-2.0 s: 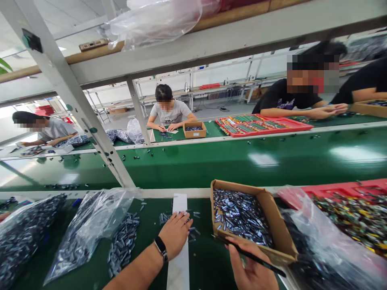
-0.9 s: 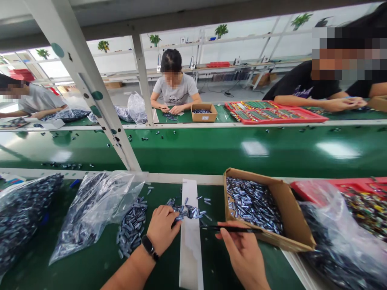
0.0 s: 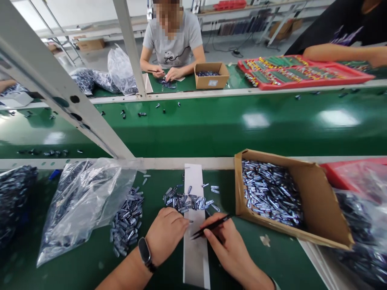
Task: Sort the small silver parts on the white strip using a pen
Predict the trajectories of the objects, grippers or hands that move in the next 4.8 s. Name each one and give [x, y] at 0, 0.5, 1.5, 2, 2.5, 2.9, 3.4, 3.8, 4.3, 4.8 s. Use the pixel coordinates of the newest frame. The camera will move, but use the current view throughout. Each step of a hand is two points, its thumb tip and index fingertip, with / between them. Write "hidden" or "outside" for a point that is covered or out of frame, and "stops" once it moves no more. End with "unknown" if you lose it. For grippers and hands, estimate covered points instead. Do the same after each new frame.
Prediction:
black pen-like tweezers: [212, 226] [213, 226] [220, 220] [212, 227] [220, 220] [219, 220] [219, 220] [218, 221] [219, 222] [244, 232]
small silver part: [190, 221] [191, 226] [192, 228] [192, 228] [192, 228] [192, 228] [192, 228] [192, 227] [193, 228] hidden
left hand: [185, 222]/[189, 224] [186, 224]/[188, 228] [185, 226]/[186, 233] [185, 225]/[186, 232] [185, 226]/[186, 232] [185, 225]/[186, 231] [185, 226]/[186, 232] [184, 226]/[188, 231] [184, 226]/[189, 230] [181, 218]/[184, 218]
right hand: [201, 227]/[203, 226] [202, 225]/[204, 227] [209, 215]/[213, 219] [201, 227]/[205, 227] [209, 217]/[214, 220] [207, 218]/[212, 219] [206, 217]/[211, 220] [207, 217]/[211, 220] [209, 218]/[211, 222] [224, 228]/[229, 230]

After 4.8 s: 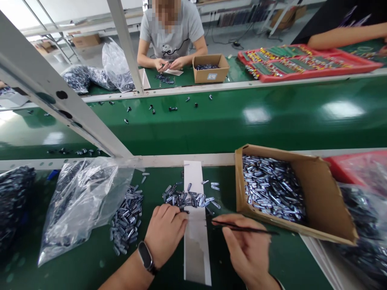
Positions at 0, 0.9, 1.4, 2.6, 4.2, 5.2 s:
black pen-like tweezers: [244, 229] [216, 226] [215, 225] [216, 220] [264, 239] [215, 226]
left hand: [181, 215]/[184, 216] [183, 219]/[185, 220] [189, 225]/[188, 224] [188, 228]/[185, 234] [183, 221]/[188, 223] [184, 228]/[189, 229]
right hand: [224, 225]/[229, 227] [208, 223]/[209, 224] [207, 222]/[208, 223] [208, 216]/[209, 219] [220, 226]/[227, 218] [204, 225]/[206, 225]

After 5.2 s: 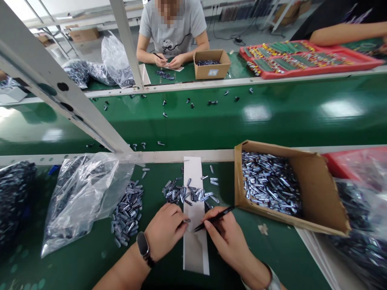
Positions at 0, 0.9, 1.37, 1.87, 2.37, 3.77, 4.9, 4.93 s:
small silver part: hidden hidden hidden hidden [191, 215] [193, 223] stops
left hand: [183, 221]/[188, 223] [185, 223]/[187, 229] [184, 222]/[187, 228] [182, 223]/[189, 227] [181, 214]/[186, 215] [183, 220]/[188, 225] stops
right hand: [203, 218]/[205, 218] [207, 210]/[209, 214] [207, 212]/[207, 214] [208, 215]/[208, 217] unknown

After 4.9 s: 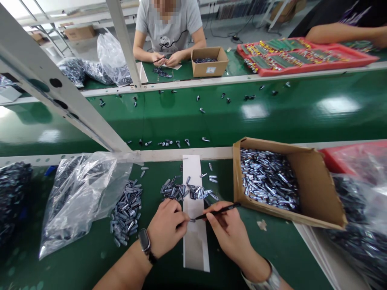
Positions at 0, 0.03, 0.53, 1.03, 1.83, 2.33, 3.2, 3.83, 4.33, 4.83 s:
black pen-like tweezers: [216, 213] [216, 213] [217, 216] [254, 221] [218, 218] [216, 218] [216, 214] [216, 214] [218, 215] [280, 218]
small silver part: hidden hidden hidden [183, 206] [191, 223] [191, 223] [193, 224] [193, 224] [195, 222] hidden
left hand: [183, 217]/[189, 222] [184, 217]/[189, 222] [182, 219]/[188, 222] [176, 205]/[179, 211] [184, 220]/[188, 224] [184, 219]/[186, 225] [186, 220]/[187, 227] [185, 225]/[188, 227] [188, 223]/[192, 225] [172, 199]/[177, 202]
right hand: [208, 209]/[209, 211] [208, 209]/[209, 211] [207, 213]/[209, 214] [233, 214]/[237, 216] [209, 213]/[209, 217] [207, 213]/[208, 217] [207, 210]/[209, 213] [208, 212]/[209, 213] [209, 213]/[209, 213] [255, 206]/[259, 206]

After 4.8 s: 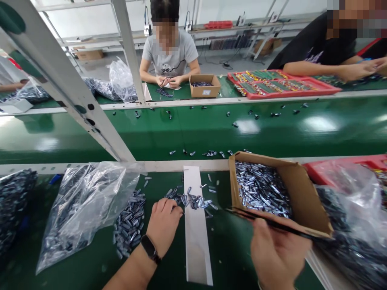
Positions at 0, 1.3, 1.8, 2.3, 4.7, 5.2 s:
black pen-like tweezers: [275, 226] [218, 208] [218, 209] [222, 211] [306, 236] [218, 209]
left hand: [174, 210]/[179, 213] [180, 219]/[184, 225] [182, 220]/[185, 225] [184, 221]/[187, 226] [184, 217]/[187, 211] [187, 221]/[186, 227]
right hand: [253, 214]/[257, 215] [206, 204]/[213, 208] [206, 206]/[214, 209] [210, 209]/[218, 213] [260, 212]/[268, 213] [209, 205]/[213, 208]

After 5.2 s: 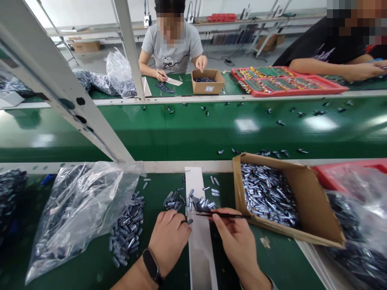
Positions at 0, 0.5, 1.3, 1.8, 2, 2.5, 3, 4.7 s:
black pen-like tweezers: [222, 215] [218, 213] [224, 214] [224, 214] [225, 214] [225, 225] [220, 224] [278, 237]
small silver part: [190, 222] [192, 227] [193, 228] [193, 229] [194, 230] [193, 227] [193, 228] hidden
left hand: [188, 225]/[186, 232] [183, 224]/[187, 229] [183, 224]/[187, 230] [190, 230]/[195, 217] [190, 228]/[194, 217] [183, 224]/[188, 230] [182, 224]/[188, 231] [174, 214]/[182, 217]
right hand: [212, 211]/[216, 213] [207, 210]/[213, 212] [217, 208]/[221, 213] [215, 208]/[219, 212] [218, 208]/[221, 212] [216, 220]/[218, 224] [212, 219]/[214, 224] [247, 224]/[253, 226]

